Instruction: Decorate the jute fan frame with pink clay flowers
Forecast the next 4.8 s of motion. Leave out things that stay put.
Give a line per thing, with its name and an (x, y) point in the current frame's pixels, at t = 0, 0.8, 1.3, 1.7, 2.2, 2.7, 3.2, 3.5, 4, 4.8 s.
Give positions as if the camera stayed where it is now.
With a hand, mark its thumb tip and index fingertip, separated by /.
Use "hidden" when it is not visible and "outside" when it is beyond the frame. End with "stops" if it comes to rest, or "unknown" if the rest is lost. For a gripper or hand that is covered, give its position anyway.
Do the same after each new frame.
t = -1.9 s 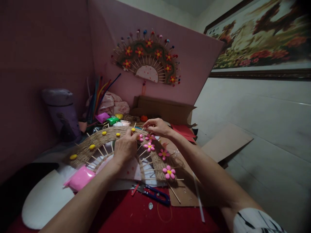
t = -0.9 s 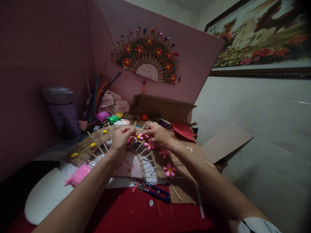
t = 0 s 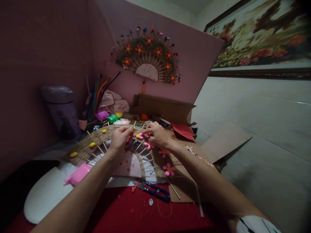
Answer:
right hand: (148, 136)/(142, 135) (145, 138)/(141, 136) (144, 133)/(141, 133) (140, 135)/(139, 135) (141, 130)/(142, 126) (138, 134)/(143, 132) (137, 136)/(143, 131) (139, 134)/(143, 131) (145, 129)/(143, 132) (149, 132)/(144, 135)

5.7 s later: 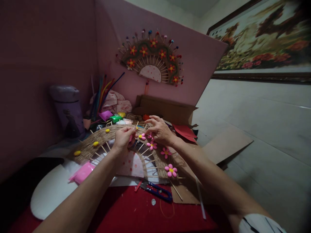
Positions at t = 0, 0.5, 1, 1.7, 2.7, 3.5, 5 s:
pink clay lump: (131, 138) (131, 138) (131, 138) (131, 138) (131, 139) (141, 147) (157, 143)
left hand: (139, 127)/(136, 131) (139, 127)/(136, 132) (139, 128)/(136, 131) (139, 127)/(136, 132) (139, 127)/(136, 131) (154, 137)/(152, 143) (161, 145)/(156, 141)
right hand: (151, 134)/(146, 135) (151, 135)/(144, 136) (148, 139)/(143, 136) (148, 130)/(146, 129) (151, 133)/(143, 132) (153, 139)/(152, 136) (157, 148)/(155, 145)

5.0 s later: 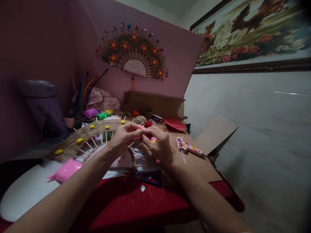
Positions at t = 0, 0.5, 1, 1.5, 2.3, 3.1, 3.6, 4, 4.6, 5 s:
pink clay lump: (141, 131) (138, 133) (140, 135) (137, 137) (133, 142) stops
left hand: (145, 132)/(141, 130) (141, 126)/(140, 127) (143, 132)/(139, 130) (142, 137)/(138, 134) (145, 129)/(143, 138) (144, 127)/(143, 135) (146, 128)/(143, 137) (143, 126)/(143, 132) (145, 129)/(143, 135) (145, 128)/(143, 134)
right hand: (142, 136)/(140, 134) (142, 137)/(140, 130) (141, 137)/(140, 134) (140, 139)/(140, 140) (143, 134)/(144, 133) stops

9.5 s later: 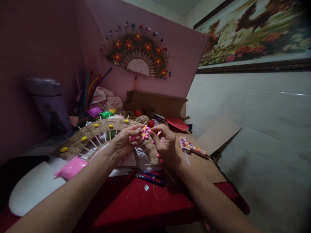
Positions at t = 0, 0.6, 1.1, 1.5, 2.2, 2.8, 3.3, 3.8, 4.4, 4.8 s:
small pink clay petal: (146, 130) (147, 132) (147, 132) (148, 132) (147, 131) (147, 132) (147, 132) (147, 132) (130, 120) (128, 123)
left hand: (143, 133)/(145, 126) (147, 128)/(148, 130) (150, 129)/(148, 133) (149, 128)/(147, 133) (149, 130)/(145, 136) (148, 128)/(147, 133) (148, 127)/(147, 134) (148, 128)/(146, 135) (135, 121)/(131, 121) (128, 123)/(129, 123)

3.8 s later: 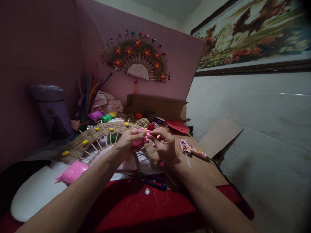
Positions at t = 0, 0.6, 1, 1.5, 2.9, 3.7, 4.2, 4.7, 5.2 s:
small pink clay petal: (148, 135) (131, 124) (128, 126) hidden hidden hidden hidden hidden hidden
left hand: (149, 131)/(147, 138) (135, 125)/(132, 124) (129, 126)/(129, 126) (128, 127)/(130, 128) (128, 127)/(130, 130) (126, 129)/(129, 130) stops
right hand: (149, 136)/(147, 135) (153, 133)/(150, 133) stops

